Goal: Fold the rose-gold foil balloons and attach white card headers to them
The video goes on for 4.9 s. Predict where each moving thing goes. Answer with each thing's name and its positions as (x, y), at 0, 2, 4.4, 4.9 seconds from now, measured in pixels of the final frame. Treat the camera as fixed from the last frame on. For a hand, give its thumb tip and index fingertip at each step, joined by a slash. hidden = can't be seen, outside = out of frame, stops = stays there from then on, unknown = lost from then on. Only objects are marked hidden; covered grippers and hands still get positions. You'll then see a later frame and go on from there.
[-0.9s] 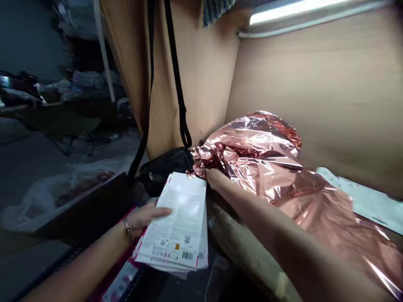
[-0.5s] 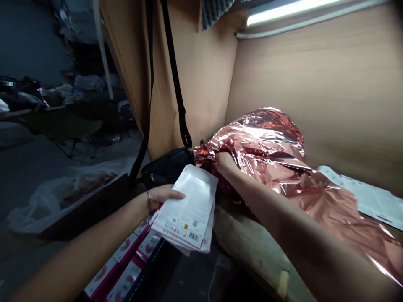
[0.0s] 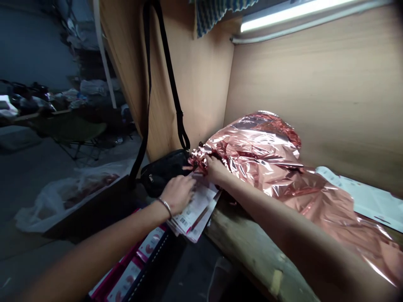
stack of white card headers: (195, 210) (202, 199) hidden hidden
rose-gold foil balloon: (296, 189) (312, 214) (400, 293) (402, 290)
left hand: (192, 195)/(195, 183) (259, 152)/(258, 148) unknown

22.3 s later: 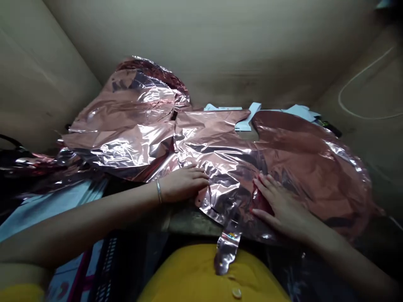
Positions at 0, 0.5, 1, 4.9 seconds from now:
rose-gold foil balloon: (220, 168) (223, 163) (230, 156) (206, 169)
left hand: (199, 190)/(210, 190) (209, 132)/(207, 129) (203, 135)/(200, 141) (173, 151)/(175, 133)
right hand: (253, 210)/(254, 180) (262, 183)/(260, 182) (268, 181)/(265, 180) (215, 172)/(213, 157)

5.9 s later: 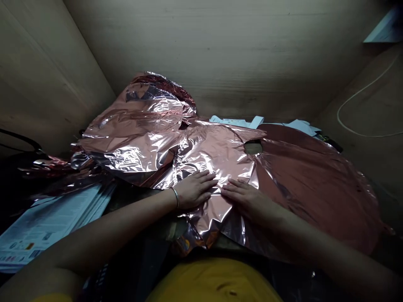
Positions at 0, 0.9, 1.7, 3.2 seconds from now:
rose-gold foil balloon: (211, 176) (230, 177) (229, 180) (231, 198)
left hand: (212, 195)/(219, 181) (205, 190)/(205, 170) (211, 201)/(220, 196) (240, 228)/(252, 213)
right hand: (234, 199)/(220, 191) (263, 190)/(263, 204) (258, 191)/(260, 197) (275, 216)/(269, 220)

